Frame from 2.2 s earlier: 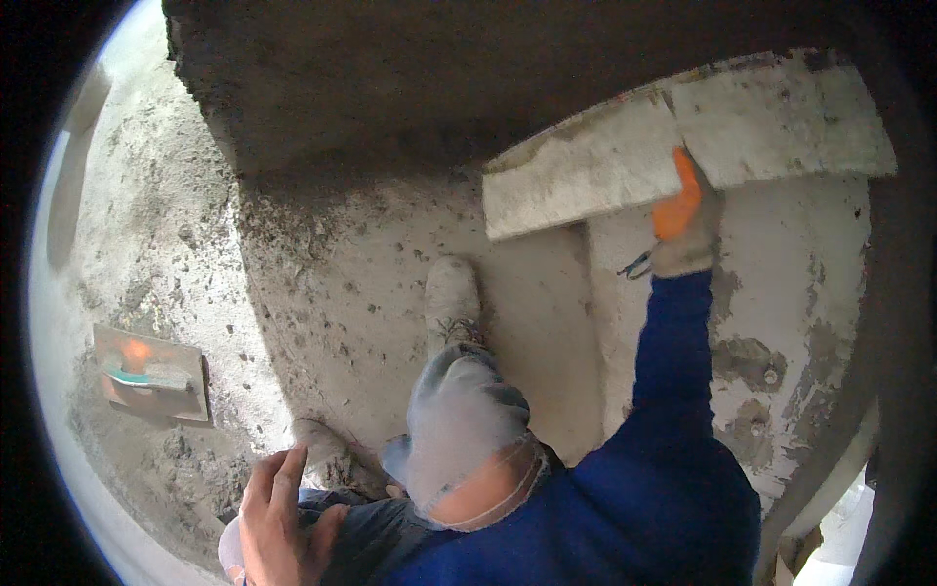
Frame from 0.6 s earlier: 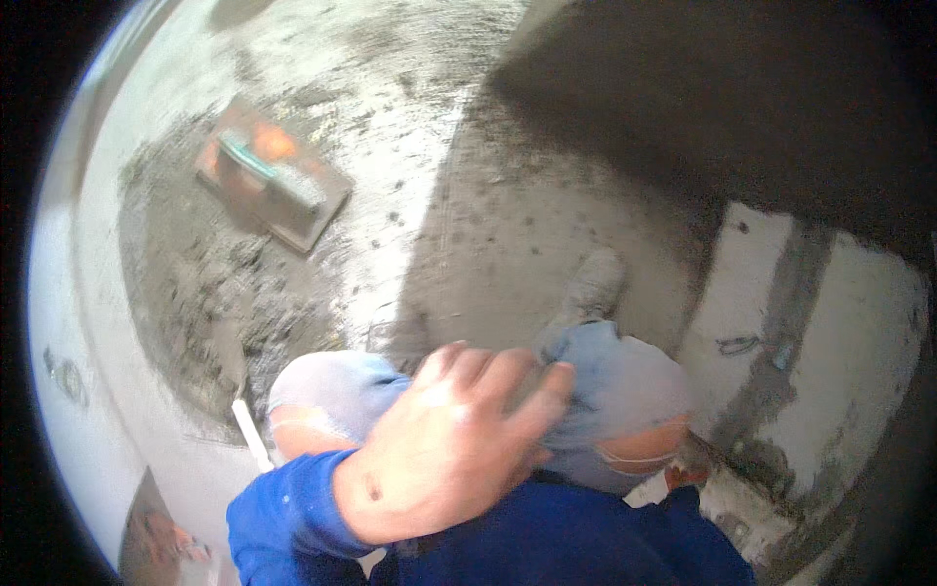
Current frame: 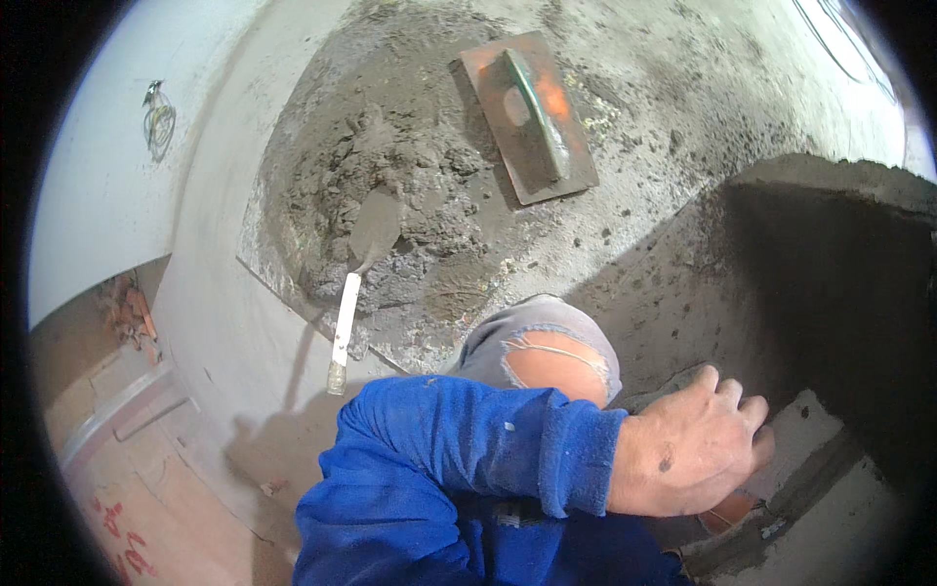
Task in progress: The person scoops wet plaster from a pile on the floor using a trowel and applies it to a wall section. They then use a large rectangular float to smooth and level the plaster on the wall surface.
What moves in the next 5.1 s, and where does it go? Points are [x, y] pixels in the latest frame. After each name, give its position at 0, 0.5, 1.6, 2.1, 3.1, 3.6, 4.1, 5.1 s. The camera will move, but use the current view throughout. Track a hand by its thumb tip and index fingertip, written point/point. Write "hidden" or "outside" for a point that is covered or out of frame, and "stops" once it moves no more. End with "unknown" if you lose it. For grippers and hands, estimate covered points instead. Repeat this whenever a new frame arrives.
pointed trowel with white handle: [363, 264] [363, 264] [363, 264] [363, 264] [372, 257] [365, 242] [400, 169] [718, 449]
left hand: [726, 460]/[747, 426] [541, 220]/[528, 194] [503, 340]/[512, 317] [452, 576]/[472, 572] [378, 318]/[351, 294] [353, 321]/[371, 325] [400, 238]/[400, 253] [492, 103]/[496, 101]
right hand: [728, 490]/[719, 488] [745, 473]/[738, 469] [836, 379]/[839, 368] [788, 333]/[795, 316] [789, 299]/[787, 286] [780, 310]/[778, 297] [775, 300]/[769, 284] [700, 448]/[699, 453]

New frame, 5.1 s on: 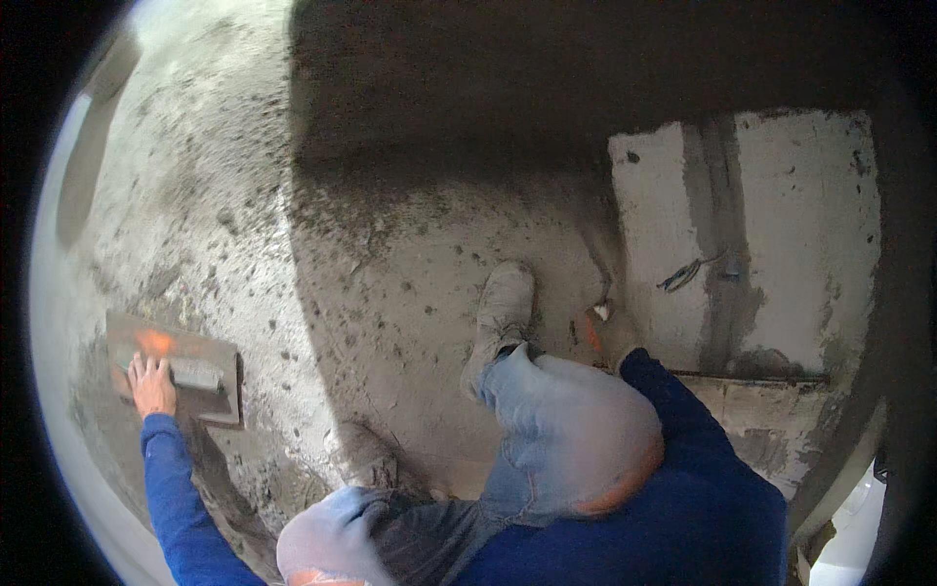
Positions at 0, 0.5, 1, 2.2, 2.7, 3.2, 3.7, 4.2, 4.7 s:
pointed trowel with white handle: [602, 286] [611, 213] [587, 213] [590, 218] [558, 214] [629, 216] [481, 250] [475, 170] [450, 262]
rectangular float with green handle: [174, 371] [164, 361] [209, 343] [214, 346] [219, 348] [229, 338] [238, 340] [240, 343] [244, 347]
left hand: [159, 376]/[160, 366] [140, 387]/[139, 381] [204, 373]/[186, 365] [214, 371]/[205, 368] [218, 373]/[208, 372] [230, 360]/[216, 357] [240, 357]/[224, 357] stops
right hand: [588, 307]/[595, 305] [586, 239]/[592, 236] [570, 235]/[571, 237] [584, 238]/[563, 237] [535, 234]/[534, 237] [612, 243]/[600, 248] [468, 246]/[451, 258] [466, 171]/[453, 179] [438, 282]/[420, 292]

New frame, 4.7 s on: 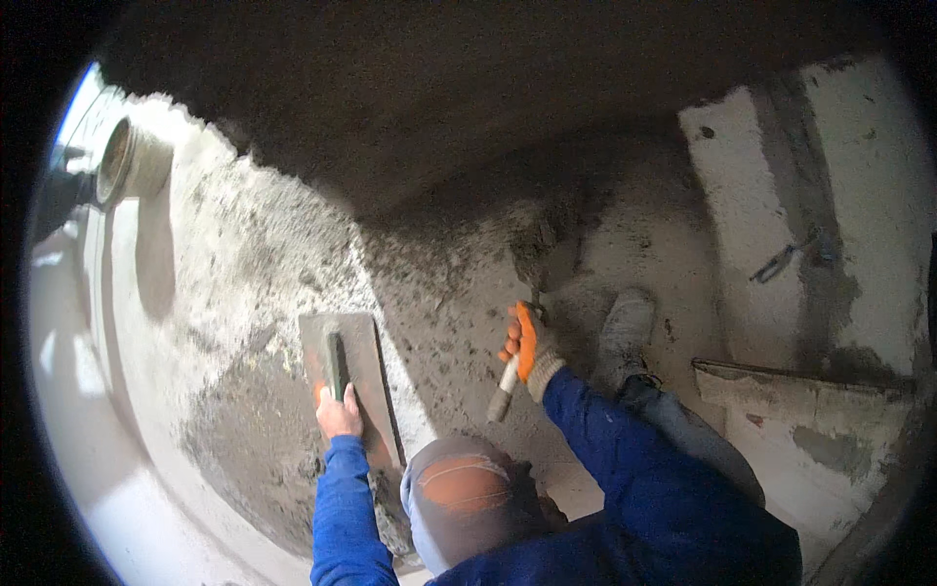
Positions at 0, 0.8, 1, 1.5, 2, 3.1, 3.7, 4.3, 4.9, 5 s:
pointed trowel with white handle: [534, 278] [404, 354] [516, 314] [598, 206] [615, 233] [627, 216] [588, 151] [592, 142] [634, 136] [640, 134]
rectangular float with green handle: [347, 381] [208, 479] [267, 429] [301, 383] [304, 383] [303, 388] [291, 388] stops
left hand: [347, 386]/[335, 392] [208, 484]/[212, 494] [256, 431]/[258, 438] [282, 371]/[278, 381] [281, 376]/[273, 387] [280, 382]/[271, 393] [273, 381]/[267, 389] stops
right hand: [523, 302]/[508, 311] [441, 401]/[445, 380] [517, 354]/[519, 354] [576, 275]/[571, 247] [583, 275]/[592, 269] [619, 219]/[611, 222] [585, 161]/[574, 157] [596, 159]/[583, 147] [634, 145]/[620, 136] [630, 143]/[616, 138]

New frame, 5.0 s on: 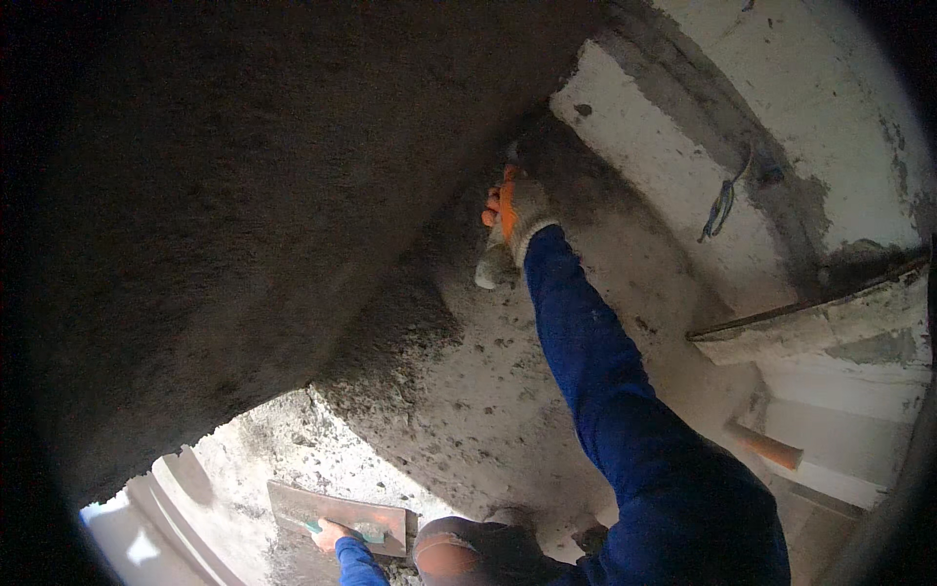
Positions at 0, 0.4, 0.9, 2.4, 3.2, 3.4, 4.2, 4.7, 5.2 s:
pointed trowel with white handle: [512, 158] [510, 159] [614, 180] [639, 156] [614, 158] [621, 165] [606, 188] [598, 184] [597, 220]
right hand: [508, 174]/[492, 178] [511, 167]/[500, 177] [604, 213]/[616, 208] [631, 198]/[645, 186] [624, 193]/[634, 169] [636, 206]/[638, 177] [617, 215]/[617, 187] [593, 214]/[599, 217] [606, 246]/[617, 254]

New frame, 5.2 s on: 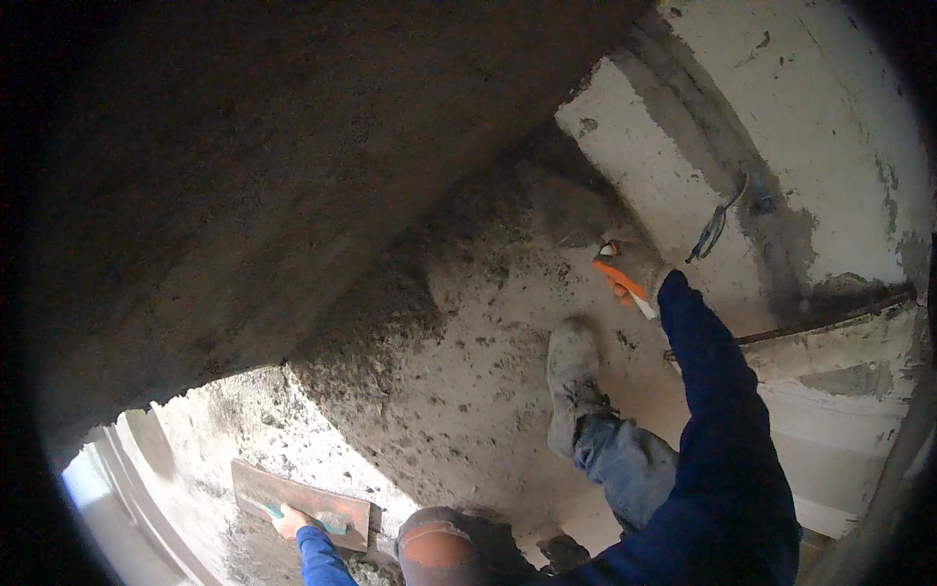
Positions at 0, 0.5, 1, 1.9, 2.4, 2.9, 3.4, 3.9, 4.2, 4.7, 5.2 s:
pointed trowel with white handle: [590, 231] [561, 248] [550, 234] [486, 351] [438, 438] [467, 363] [491, 364] [480, 314] [453, 277] [437, 272] [397, 333]
rectangular float with green handle: [299, 505] [300, 505] [302, 504] [310, 499] [305, 496] [306, 497] [306, 497] [306, 497] [307, 497] [305, 496] [317, 547]
left hand: [282, 504]/[280, 511] [283, 504]/[280, 512] [283, 502]/[281, 509] [291, 498]/[287, 508] [292, 498]/[289, 508] [291, 498]/[290, 507] [291, 497]/[291, 507] [292, 499]/[292, 509] [292, 499]/[293, 509] [290, 497]/[291, 507] [311, 553]/[312, 557]
right hand: [596, 258]/[606, 266] [574, 253]/[574, 279] [548, 260]/[560, 273] [494, 404]/[495, 408] [465, 448]/[471, 422] [492, 368]/[497, 377] [515, 362]/[525, 346] [505, 301]/[508, 281] [476, 272]/[481, 248] [462, 268]/[462, 244] [447, 326]/[441, 309]

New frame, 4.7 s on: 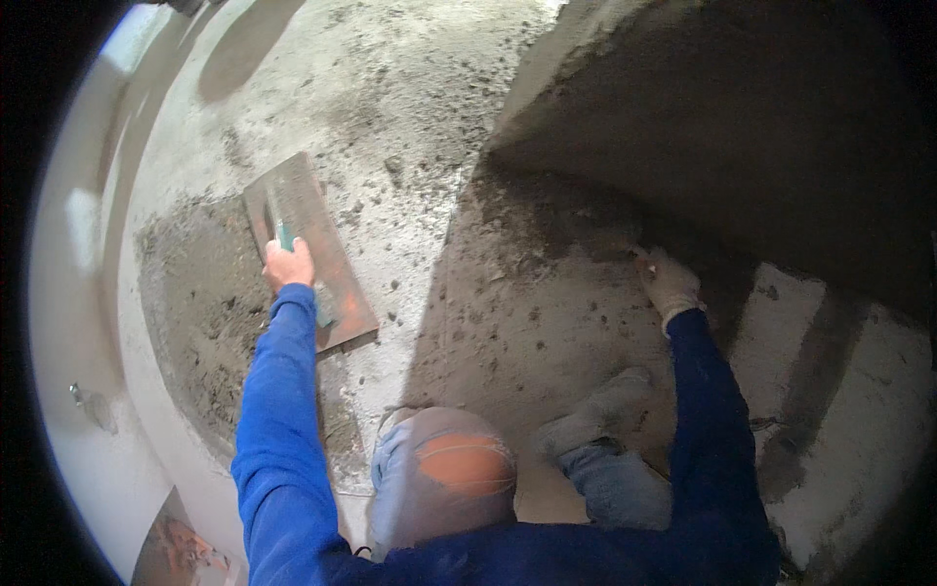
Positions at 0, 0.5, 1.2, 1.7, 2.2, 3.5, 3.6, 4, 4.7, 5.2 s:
pointed trowel with white handle: [622, 246] [578, 249] [447, 356] [558, 281] [624, 294] [621, 186] [617, 188] [638, 191] [648, 212] [638, 209]
rectangular float with green handle: [307, 252] [275, 307] [226, 414] [355, 252] [373, 278] stops
left hand: [295, 238]/[282, 245] [262, 306]/[257, 309] [207, 419]/[204, 419] [339, 244]/[331, 251] [363, 265]/[345, 268] [371, 264]/[354, 271] stops
right hand: [643, 267]/[655, 254] [621, 292]/[630, 278] [482, 371]/[502, 361] [584, 303]/[576, 323] [621, 342]/[632, 337] [629, 229]/[647, 221] [629, 230]/[646, 219] [646, 234]/[662, 224] [654, 247]/[671, 235] [648, 252]/[666, 240]

